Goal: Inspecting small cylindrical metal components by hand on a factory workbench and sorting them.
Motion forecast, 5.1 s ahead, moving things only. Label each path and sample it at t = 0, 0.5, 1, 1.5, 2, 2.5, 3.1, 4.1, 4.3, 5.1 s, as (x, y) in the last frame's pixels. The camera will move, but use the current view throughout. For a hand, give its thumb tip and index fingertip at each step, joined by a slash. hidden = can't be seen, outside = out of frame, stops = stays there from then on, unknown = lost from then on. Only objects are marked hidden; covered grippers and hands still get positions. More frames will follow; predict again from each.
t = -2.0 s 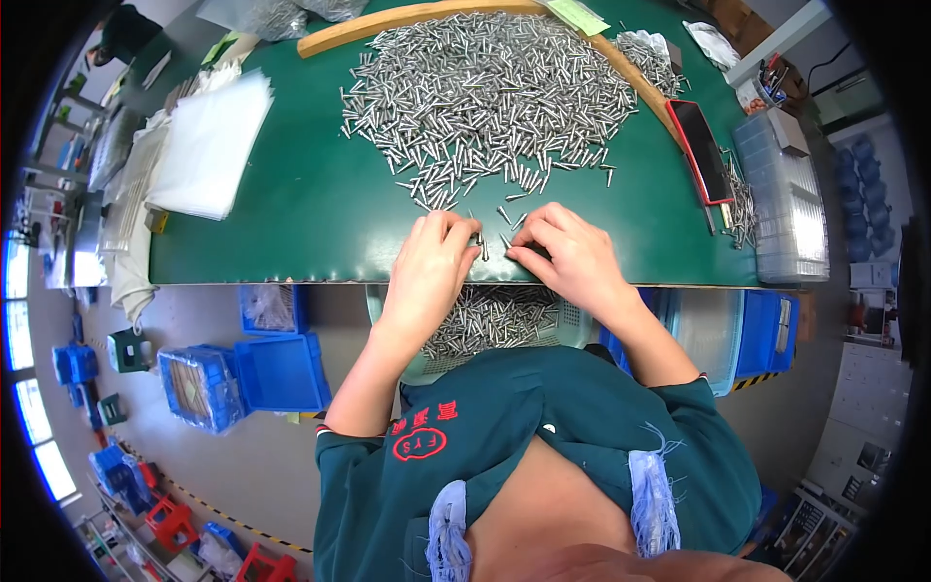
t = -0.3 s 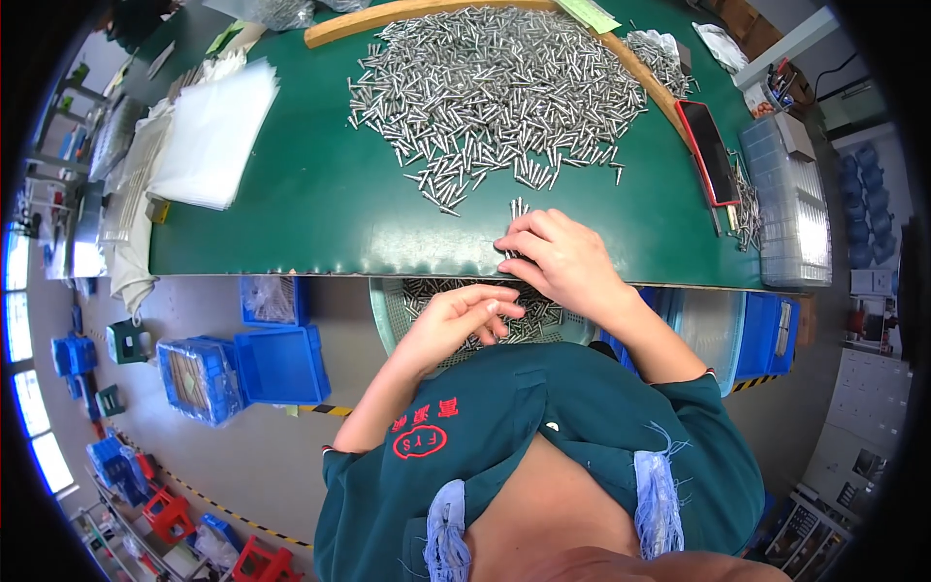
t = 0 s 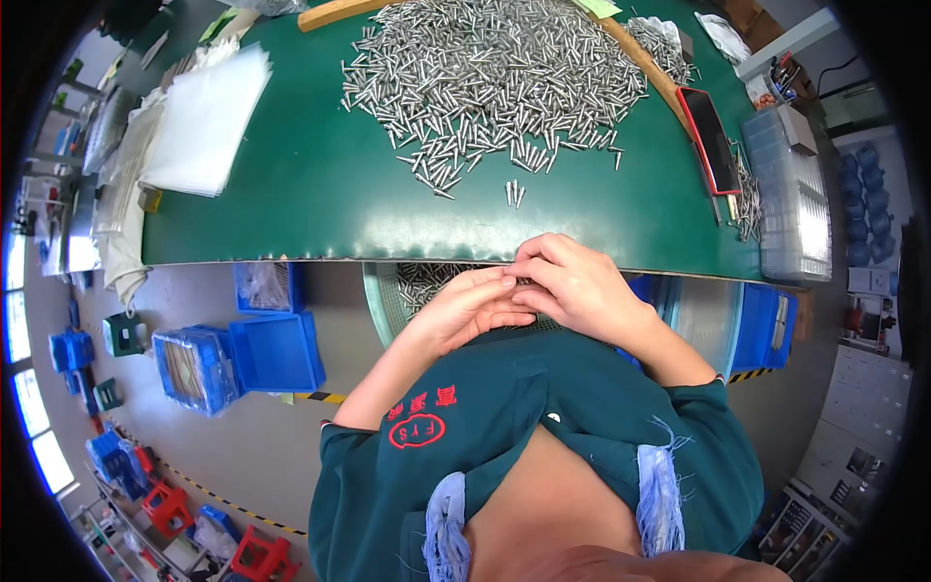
bunch of small metal pins: (521, 279) (502, 267) (497, 267) (532, 258) hidden hidden hidden hidden hidden hidden
bunch of small metal pins: hidden hidden hidden hidden hidden (488, 197) (487, 203) (494, 219) (505, 228) (513, 263)
left hand: (508, 276)/(531, 276) (506, 272)/(517, 270) (501, 276)/(504, 270) (477, 251)/(486, 232) (431, 206)/(431, 193) (468, 214)/(456, 206) (469, 214)/(462, 203) (506, 295)/(518, 294) (499, 281)/(518, 276) (507, 268)/(528, 280)
right hand: (524, 297)/(517, 272) (525, 270)/(511, 255) (510, 259)/(501, 251) (535, 244)/(520, 248) (534, 212)/(516, 197) (516, 204)/(519, 189) (507, 217)/(502, 194) (494, 229)/(493, 211) (508, 236)/(507, 221) (523, 275)/(510, 251)

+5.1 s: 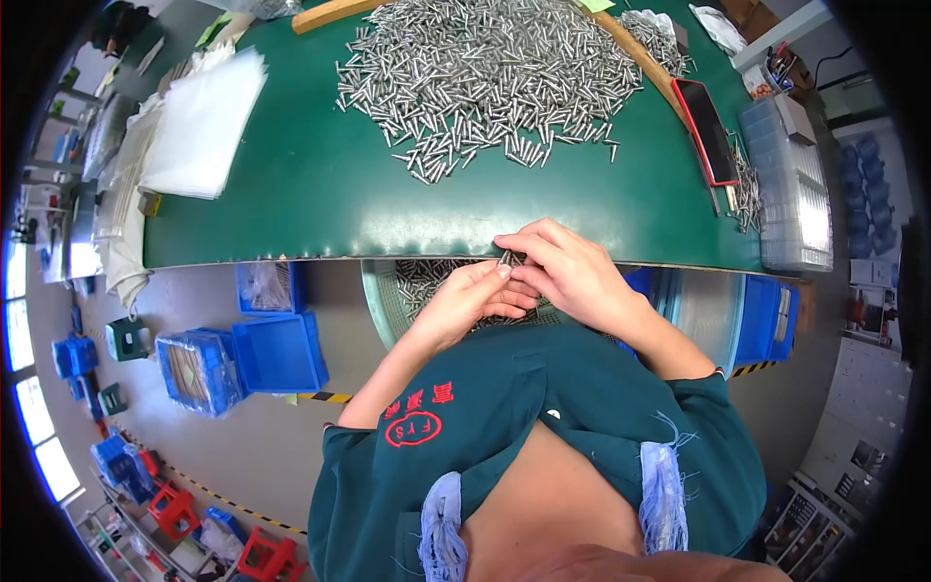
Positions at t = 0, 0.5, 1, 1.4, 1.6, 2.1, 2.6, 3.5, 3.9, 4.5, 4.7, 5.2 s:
bunch of small metal pins: (511, 259) (496, 236) (496, 236) (494, 238) (496, 240) (499, 245) (511, 238) (485, 243) (485, 243) (525, 220) (513, 250) hidden
left hand: (504, 264)/(527, 276) (493, 240)/(514, 253) (490, 241)/(512, 253) (492, 245)/(511, 261) (491, 246)/(509, 264) (490, 247)/(503, 262) (476, 242)/(490, 238) (493, 250)/(498, 261) (493, 250)/(500, 256) (478, 253)/(489, 240) (454, 230)/(467, 218) (513, 186)/(507, 163)
right hand: (521, 270)/(507, 246) (513, 249)/(489, 214) (510, 236)/(488, 208) (508, 240)/(488, 227) (508, 241)/(489, 228) (503, 238)/(488, 230) (513, 222)/(494, 225) (505, 243)/(485, 208) (498, 250)/(481, 226) (530, 203)/(508, 207) (515, 236)/(494, 237) (555, 181)/(554, 161)

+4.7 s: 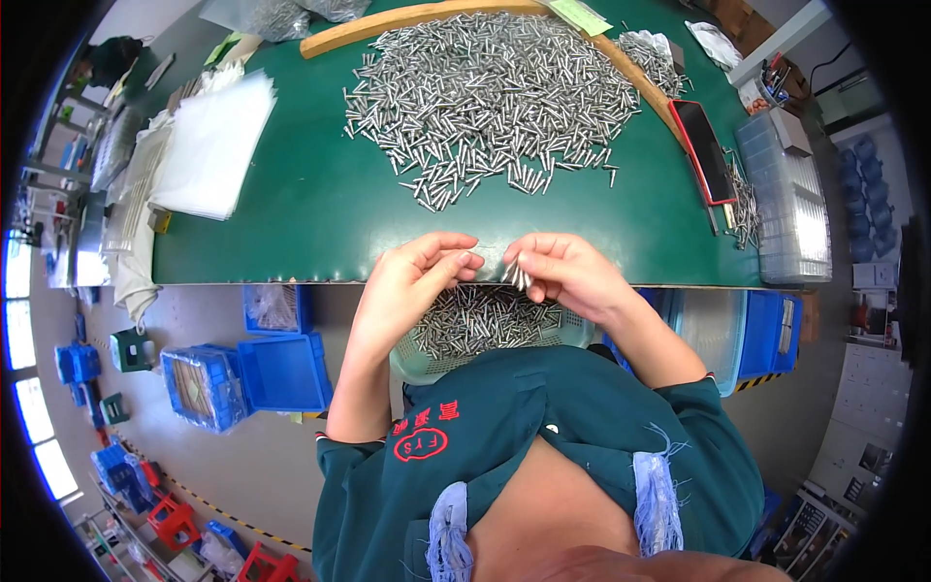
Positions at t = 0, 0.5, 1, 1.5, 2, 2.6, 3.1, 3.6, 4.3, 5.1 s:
bunch of small metal pins: hidden (531, 181) (514, 218) (507, 224) (504, 231) (500, 237) (512, 245) (515, 294) (509, 278) (502, 277)
left hand: (460, 255)/(472, 243) (516, 210)/(509, 188) (498, 235)/(502, 209) (496, 243)/(492, 218) (489, 248)/(485, 237) (479, 253)/(476, 238) (497, 307)/(512, 297) (512, 293)/(536, 298) (508, 285)/(527, 289) (501, 283)/(518, 286)
right hand: (518, 260)/(498, 261) (557, 205)/(555, 185) (543, 232)/(535, 212) (539, 228)/(530, 214) (524, 241)/(527, 231) (515, 250)/(510, 224) (516, 253)/(513, 238) (528, 303)/(516, 290) (522, 291)/(513, 273) (515, 281)/(514, 272)

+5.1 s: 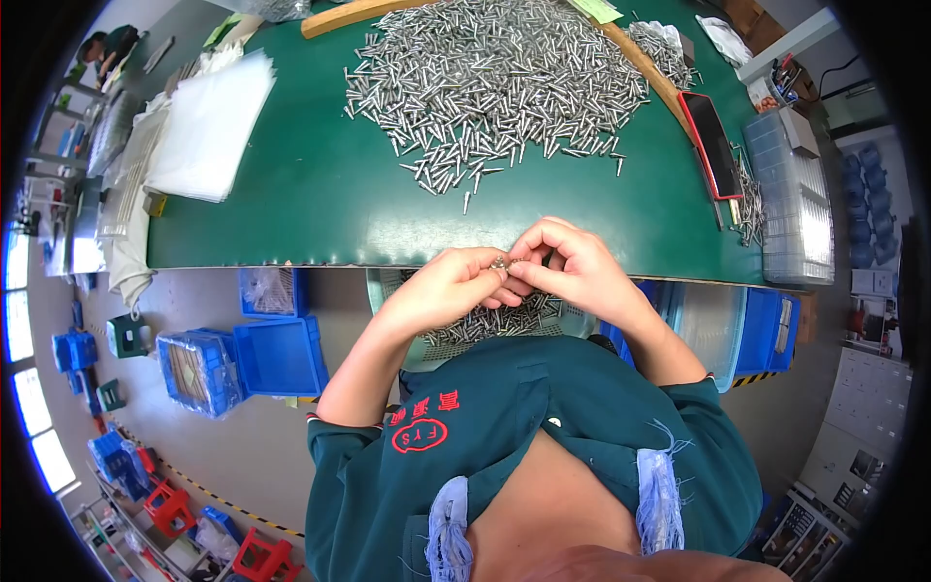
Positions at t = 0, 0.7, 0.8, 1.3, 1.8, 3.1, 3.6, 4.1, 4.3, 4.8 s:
bunch of small metal pins: (503, 265) (544, 233) (543, 236) hidden hidden hidden hidden hidden hidden hidden
bunch of small metal pins: hidden hidden hidden hidden (476, 206) (484, 221) (487, 225) (486, 229) (494, 229) (506, 235)
left hand: (501, 271)/(518, 274) (485, 256)/(505, 243) (463, 243)/(480, 229) (464, 218)/(454, 202) (446, 199)/(451, 183) (476, 227)/(470, 215) (472, 232)/(462, 221) (460, 238)/(455, 224) (472, 244)/(467, 232) (500, 296)/(516, 295)
right hand: (516, 270)/(516, 260) (550, 217)/(532, 221) (546, 223)/(529, 227) (504, 213)/(493, 187) (504, 219)/(495, 202) (499, 230)/(495, 209) (511, 241)/(505, 231) (491, 246)/(492, 219) (505, 250)/(501, 212) (507, 246)/(503, 228)

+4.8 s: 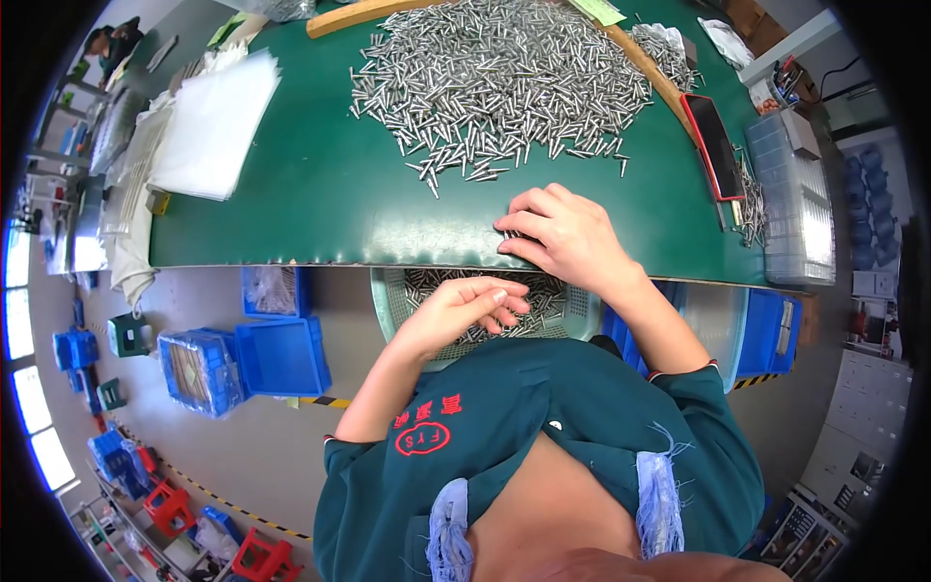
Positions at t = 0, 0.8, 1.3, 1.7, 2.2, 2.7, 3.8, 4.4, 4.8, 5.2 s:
bunch of small metal pins: (511, 234) (516, 270) (512, 264) (516, 263) (507, 292) hidden hidden hidden hidden hidden
bunch of small metal pins: hidden hidden hidden hidden hidden (493, 191) (496, 228) (498, 227) (503, 238) (521, 279)
left hand: (505, 295)/(520, 295) (513, 277)/(530, 285) (508, 271)/(524, 272) (516, 280)/(525, 260) (463, 240)/(465, 219) (493, 210)/(479, 178) (474, 235)/(475, 221) (467, 247)/(467, 228) (496, 290)/(510, 288) (513, 280)/(536, 285)
right hand: (511, 246)/(508, 228) (533, 284)/(508, 248) (528, 274)/(508, 230) (524, 249)/(511, 244) (522, 271)/(507, 268) (515, 205)/(511, 185) (508, 246)/(509, 233) (503, 249)/(488, 199) (506, 249)/(506, 229) (530, 288)/(519, 271)

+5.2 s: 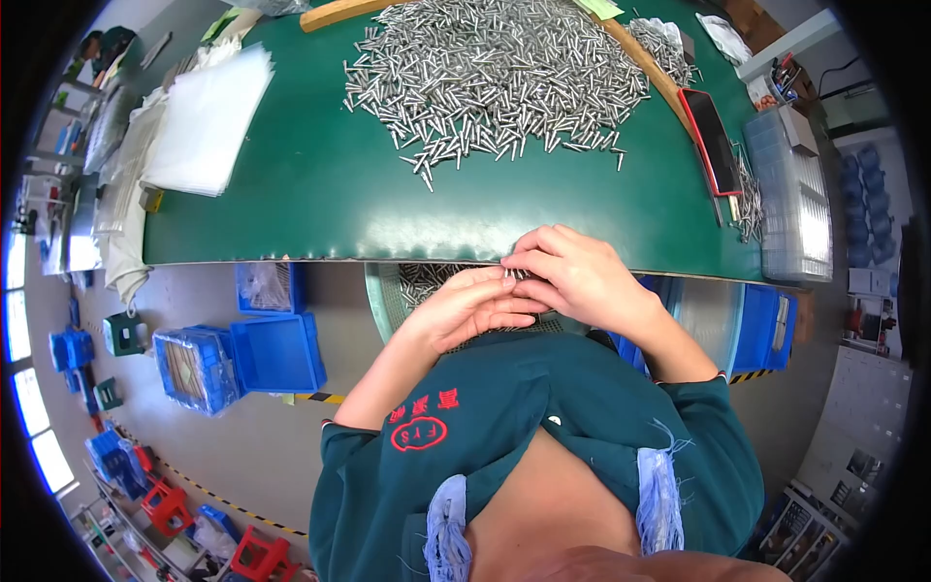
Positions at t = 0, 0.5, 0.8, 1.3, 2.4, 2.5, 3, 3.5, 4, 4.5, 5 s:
bunch of small metal pins: (516, 274) (513, 274) (509, 270) (511, 268) (543, 245) (538, 256) hidden hidden hidden hidden hidden
pair of tapered metal pins: hidden hidden hidden hidden (474, 243) (467, 242) (487, 260) (518, 273) hidden hidden hidden
left hand: (508, 275)/(532, 280) (512, 279)/(529, 281) (508, 276)/(527, 282) (510, 276)/(527, 285) (476, 255)/(498, 244) (471, 253)/(493, 242) (491, 268)/(509, 261) (471, 257)/(487, 240) (428, 260)/(442, 243) (416, 207)/(388, 159) (514, 206)/(507, 147)
right hand: (526, 283)/(515, 266) (531, 277)/(502, 244) (531, 274)/(503, 234) (529, 271)/(503, 235) (543, 227)/(516, 208) (538, 242)/(513, 224) (502, 255)/(494, 242) (518, 251)/(518, 263) (645, 64)/(639, 65) (577, 129)/(572, 90) (517, 217)/(521, 153)

